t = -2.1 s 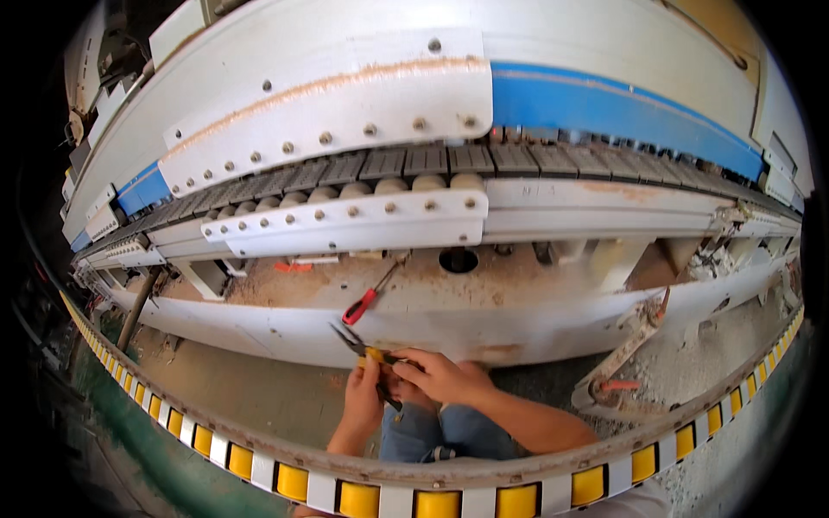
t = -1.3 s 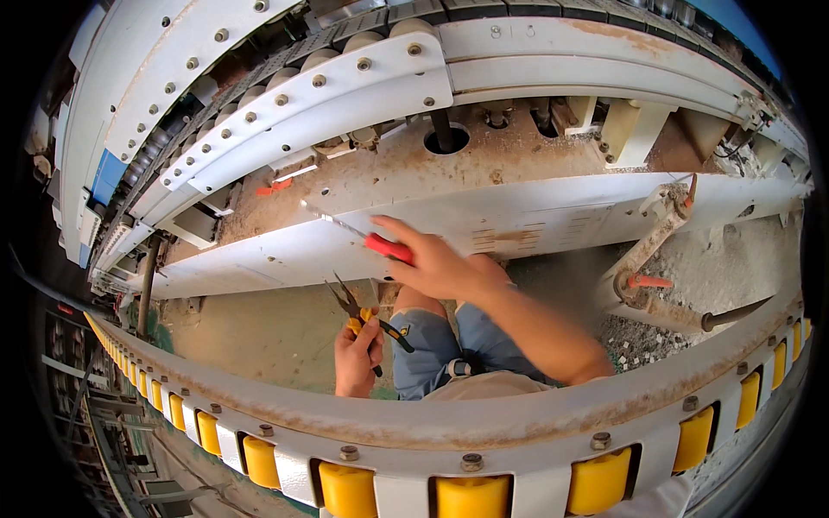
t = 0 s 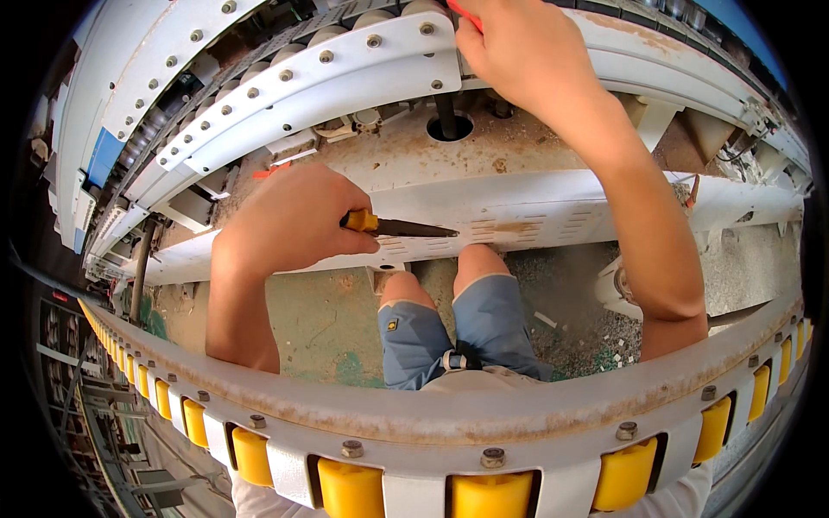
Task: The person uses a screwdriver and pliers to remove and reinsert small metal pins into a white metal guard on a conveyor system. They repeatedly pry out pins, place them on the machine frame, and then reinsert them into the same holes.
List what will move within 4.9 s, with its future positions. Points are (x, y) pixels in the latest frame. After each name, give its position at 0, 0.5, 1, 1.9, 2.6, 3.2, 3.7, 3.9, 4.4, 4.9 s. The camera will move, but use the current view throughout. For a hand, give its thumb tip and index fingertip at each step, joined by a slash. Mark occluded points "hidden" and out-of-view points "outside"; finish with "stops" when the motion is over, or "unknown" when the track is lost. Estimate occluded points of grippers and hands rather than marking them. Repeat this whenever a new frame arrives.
yellow and black needle-nose pliers: (372, 224) (370, 244) (350, 214) (344, 179) (342, 173) (331, 175) (320, 178) stops
red-handled screwdriver: (462, 12) (472, 9) outside outside (532, 13) (501, 200) (448, 242) (490, 225) (474, 220) (472, 239)
left hand: (372, 247)/(350, 227) (368, 266)/(352, 240) (351, 240)/(335, 219) (359, 179)/(336, 190) (346, 165)/(337, 168) (348, 178)/(344, 152) (300, 211)/(301, 215) (278, 216)/(284, 227) (318, 228)/(333, 217) (323, 256)/(331, 252)
right hand: (471, 18)/(474, 7) (476, 17)/(474, 5) (482, 7)/outside (484, 6)/outside (554, 34)/(544, 10) (555, 237)/(540, 194) (542, 269)/(519, 241) (557, 262)/(533, 232) (539, 230)/(516, 221) (532, 252)/(501, 241)

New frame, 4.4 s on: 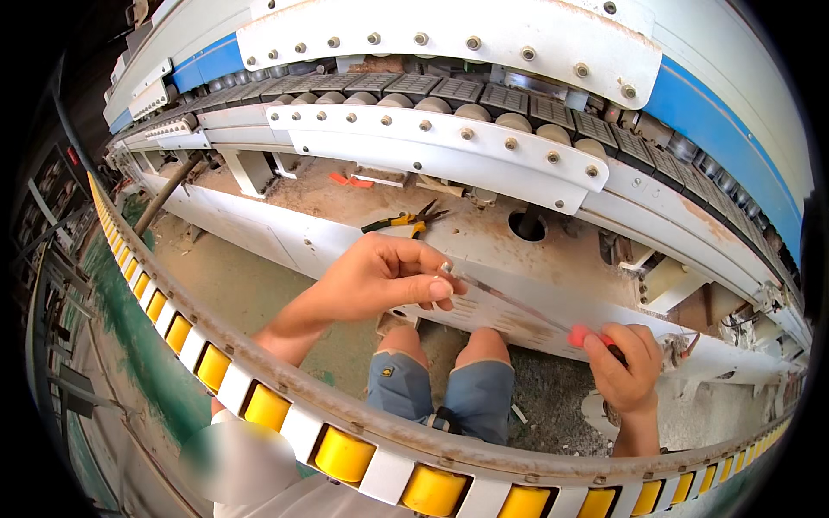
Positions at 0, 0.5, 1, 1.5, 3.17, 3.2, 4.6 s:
red-handled screwdriver: (570, 333) (562, 345) (560, 353) (546, 344) (670, 171) stops
left hand: (445, 285)/(452, 278) (427, 307)/(433, 305) (413, 297)/(418, 296) (447, 288)/(455, 276) (645, 196)/(656, 162) (642, 189)/(651, 153) unknown
right hand: (589, 348)/(583, 339) (577, 362)/(567, 349) (581, 360)/(570, 346) (567, 356)/(549, 349) (672, 175)/(671, 166) (670, 173)/(668, 165) (663, 167)/(667, 165)

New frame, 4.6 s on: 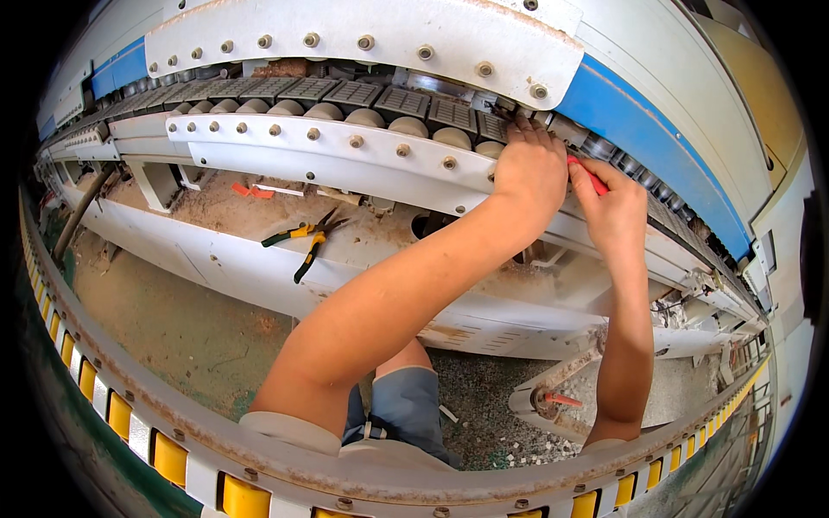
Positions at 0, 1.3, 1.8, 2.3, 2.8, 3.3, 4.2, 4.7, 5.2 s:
red-handled screwdriver: (580, 168) (573, 165) (573, 168) (574, 169) (573, 168) (573, 171) (574, 172) (577, 175) (577, 282)
right hand: (576, 167)/(580, 165) (565, 161)/(573, 163) (565, 164)/(571, 168) (566, 164)/(571, 168) (565, 163)/(570, 167) (566, 166)/(573, 165) (567, 167)/(574, 166) (570, 172)/(577, 167) (574, 304)/(589, 289)

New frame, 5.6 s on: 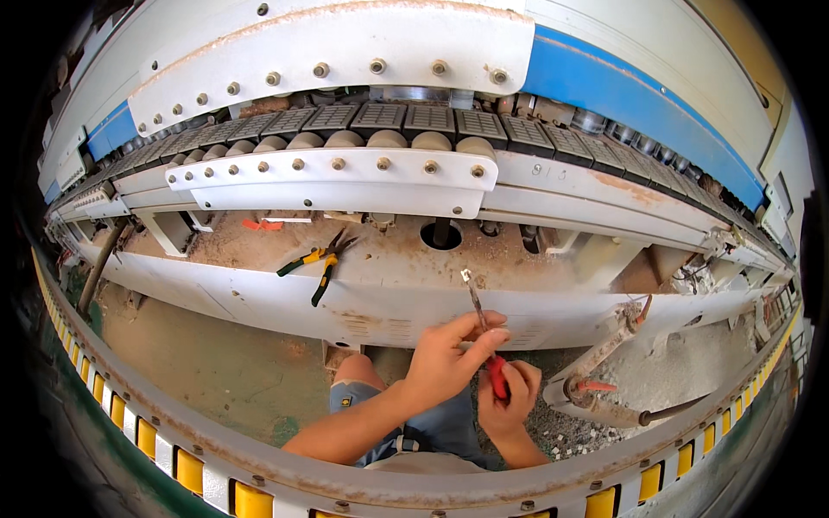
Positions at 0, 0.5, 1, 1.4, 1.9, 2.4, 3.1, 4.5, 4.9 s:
red-handled screwdriver: (490, 354) (408, 369) (277, 373) (291, 475) (296, 480) (307, 480) (297, 382) (313, 464) (298, 434)
small orange plastic piece: (262, 224) (262, 224) (262, 224) (262, 224) (255, 227) (231, 247) (214, 305) (309, 223) (342, 244)
left hand: (498, 334)/(500, 320) (406, 340)/(418, 334) (278, 371)/(288, 372) (250, 422)/(254, 412) (264, 436)/(266, 427) (268, 433)/(271, 422) (294, 386)/(308, 388) (277, 413)/(284, 402) (273, 409)/(280, 406)
right hand: (490, 373)/(508, 362) (403, 405)/(408, 380) (292, 255)/(292, 252) (265, 222)/(270, 219) (272, 225)/(275, 219) (245, 245)/(249, 239) (232, 322)/(222, 307) (312, 236)/(312, 240) (346, 253)/(344, 255)

